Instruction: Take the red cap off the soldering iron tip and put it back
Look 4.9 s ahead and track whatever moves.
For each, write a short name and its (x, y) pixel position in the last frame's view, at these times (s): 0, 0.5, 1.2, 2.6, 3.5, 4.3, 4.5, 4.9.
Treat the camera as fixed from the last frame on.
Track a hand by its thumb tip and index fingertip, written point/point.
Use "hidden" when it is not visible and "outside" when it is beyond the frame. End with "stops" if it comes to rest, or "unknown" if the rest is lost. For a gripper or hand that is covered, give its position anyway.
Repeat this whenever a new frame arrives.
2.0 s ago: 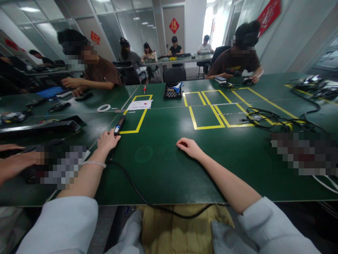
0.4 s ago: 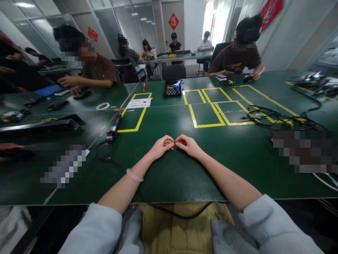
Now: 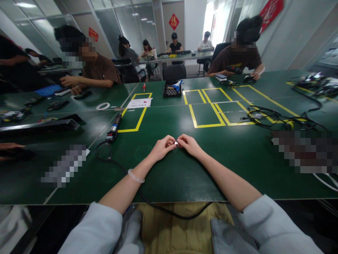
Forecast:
black corded soldering iron tool: (115, 127) (115, 127) (121, 127) (176, 131) (153, 125) (123, 123) (122, 125) (122, 125)
small red cap: (176, 143) (176, 143) (176, 143) (176, 144) hidden hidden (143, 130) (155, 135)
left hand: (176, 146)/(175, 143) (146, 134)/(142, 126) (126, 139)/(120, 133) (175, 148)/(172, 135) (153, 138)/(147, 129) (124, 132)/(119, 132) (142, 127)/(142, 127) (177, 144)/(178, 139)

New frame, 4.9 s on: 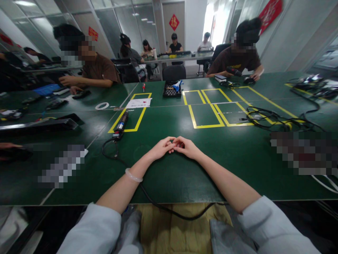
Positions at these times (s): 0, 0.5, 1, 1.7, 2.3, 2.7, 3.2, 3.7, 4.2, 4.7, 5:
black corded soldering iron tool: (120, 126) (120, 126) (120, 126) (120, 126) (122, 125) (143, 129) (173, 132) (174, 132) (162, 128) (117, 123) (114, 123)
small red cap: (154, 136) (175, 145) (175, 143) (175, 142) (174, 143) (174, 144) (175, 145) (174, 144) hidden hidden hidden
left hand: (176, 145)/(177, 140) (175, 149)/(174, 145) (175, 147)/(175, 143) (162, 135)/(162, 133) (125, 137)/(120, 130) (147, 140)/(142, 134) (174, 150)/(171, 139) (177, 149)/(173, 137) (161, 143)/(157, 133) (120, 134)/(113, 131) (117, 134)/(110, 132)
right hand: (174, 148)/(173, 144) (175, 147)/(176, 145) (176, 143)/(176, 145) stops

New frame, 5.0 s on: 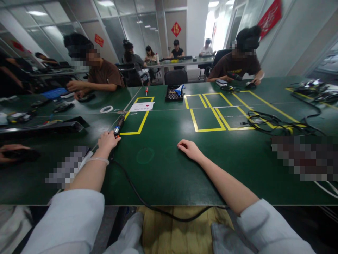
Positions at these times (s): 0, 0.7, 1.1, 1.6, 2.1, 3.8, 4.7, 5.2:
black corded soldering iron tool: (119, 126) (118, 126) (118, 131) (118, 131) (118, 131) (133, 131) (176, 137) (175, 136)
left hand: (121, 137)/(115, 135) (119, 136)/(113, 135) (162, 136)/(164, 134) (176, 151)/(177, 142) (175, 149)/(176, 147) (137, 141)/(130, 136) (177, 153)/(174, 141) (179, 148)/(173, 140)

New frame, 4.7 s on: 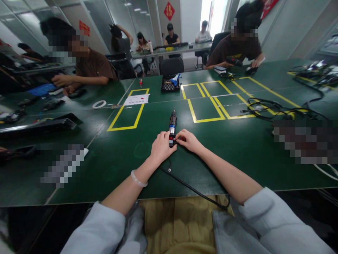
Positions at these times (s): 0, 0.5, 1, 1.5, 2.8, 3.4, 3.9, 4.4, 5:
black corded soldering iron tool: (172, 128) (171, 127) (157, 124) (113, 124) (108, 126) stops
left hand: (175, 145)/(171, 134) (177, 141)/(170, 132) (157, 139)/(152, 130) (117, 133)/(110, 131) (175, 142)/(172, 140) (175, 143)/(174, 139) (175, 142)/(174, 141) (149, 131)/(147, 124) (116, 138)/(110, 132)

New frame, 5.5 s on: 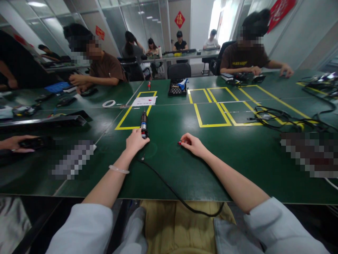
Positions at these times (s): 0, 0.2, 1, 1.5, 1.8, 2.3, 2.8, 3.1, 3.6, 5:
black corded soldering iron tool: (144, 125) (161, 127) (182, 130) (182, 128) (168, 124) (128, 120) stops
left hand: (149, 138)/(143, 132) (164, 141)/(160, 133) (180, 148)/(178, 135) (181, 143)/(178, 131) (162, 138)/(158, 128) (129, 131)/(122, 125) (132, 125)/(130, 125) (176, 136)/(177, 134) (181, 146)/(180, 141) (181, 144)/(180, 143)

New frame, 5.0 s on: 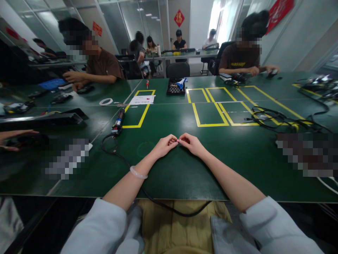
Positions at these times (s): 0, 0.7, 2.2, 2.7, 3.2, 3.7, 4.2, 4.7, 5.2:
black corded soldering iron tool: (118, 122) (118, 122) (129, 122) (168, 127) (178, 130) (178, 128) (152, 124) (120, 120) (119, 123)
left hand: (178, 144)/(178, 143) (178, 144)/(178, 142) (135, 134)/(129, 127) (170, 142)/(167, 130) (178, 147)/(176, 133) (181, 142)/(176, 131) (152, 137)/(148, 128) (122, 130)/(116, 125) (148, 127)/(148, 128)

